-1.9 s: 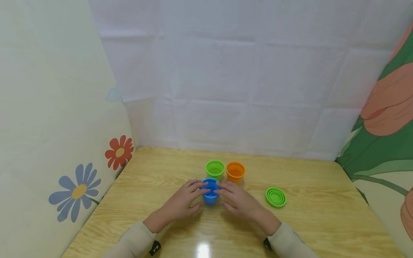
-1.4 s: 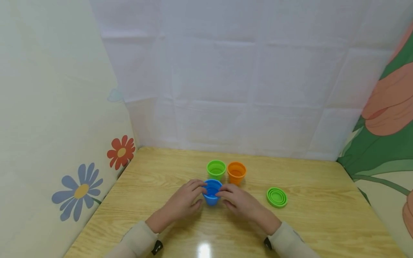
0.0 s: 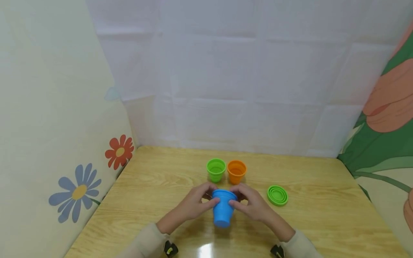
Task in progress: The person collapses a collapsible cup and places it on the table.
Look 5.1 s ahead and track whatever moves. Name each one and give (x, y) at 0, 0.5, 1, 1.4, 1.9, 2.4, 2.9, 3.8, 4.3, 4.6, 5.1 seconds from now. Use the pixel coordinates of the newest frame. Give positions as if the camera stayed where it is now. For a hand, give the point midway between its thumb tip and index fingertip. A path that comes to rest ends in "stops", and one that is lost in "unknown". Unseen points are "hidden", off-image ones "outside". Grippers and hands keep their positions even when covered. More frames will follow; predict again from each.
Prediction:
blue collapsible cup: (223, 208) (228, 203) (231, 202) (232, 207) (232, 206) (231, 205) (230, 208) (233, 211) (235, 203) stops
left hand: (206, 194) (210, 195) (212, 195) (215, 195) (213, 195) (214, 194) (216, 195) (217, 200) (218, 192) stops
right hand: (215, 196) (219, 194) (222, 194) (223, 195) (223, 193) (224, 192) (223, 194) (223, 198) (226, 190) stops

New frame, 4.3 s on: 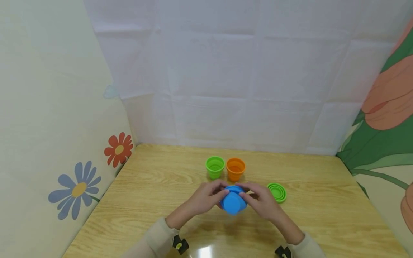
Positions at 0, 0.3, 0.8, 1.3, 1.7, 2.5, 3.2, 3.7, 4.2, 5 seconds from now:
left hand: (217, 189) (216, 190) (215, 188) (218, 192) (217, 195) (217, 195) (215, 199) (215, 198) (215, 196) (214, 195)
right hand: (224, 188) (225, 189) (226, 189) (225, 189) (223, 191) (224, 191) (222, 198) stops

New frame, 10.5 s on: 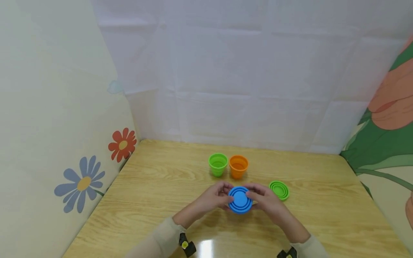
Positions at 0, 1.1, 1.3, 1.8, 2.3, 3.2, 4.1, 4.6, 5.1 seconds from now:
blue collapsible cup: (240, 199) (246, 196) (248, 199) (250, 202) (251, 201) (251, 195) stops
left hand: (221, 192) (229, 199) (234, 205) (234, 210) (227, 199) (227, 188) stops
right hand: (230, 188) (238, 187) (238, 186) (238, 190) (240, 189) (242, 186) (243, 183) stops

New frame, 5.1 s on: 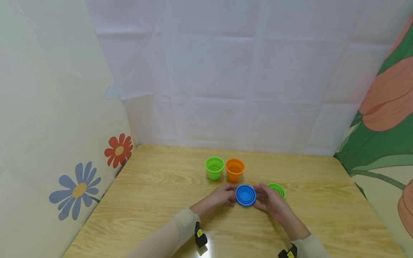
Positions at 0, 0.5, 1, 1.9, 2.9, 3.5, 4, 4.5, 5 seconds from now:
orange collapsible cup: (235, 170) (235, 170) (235, 170) (235, 171) (239, 184) (233, 198) (232, 205) stops
left hand: (224, 190) (220, 188) (217, 178) (221, 174) (223, 177) (217, 187) (215, 193) stops
right hand: (243, 185) (242, 181) (234, 174) (225, 172) (229, 177) (226, 185) (224, 194) stops

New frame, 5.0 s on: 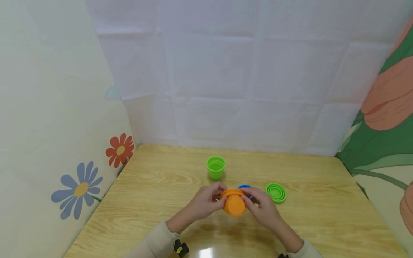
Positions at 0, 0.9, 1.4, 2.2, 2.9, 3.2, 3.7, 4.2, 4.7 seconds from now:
orange collapsible cup: (234, 202) (233, 212) (232, 213) (233, 204) (232, 207) (234, 208) (234, 209) (236, 204) (238, 205)
right hand: (226, 192) (225, 199) (225, 201) (228, 194) (226, 194) (226, 196) (224, 198) (226, 193) (228, 192)

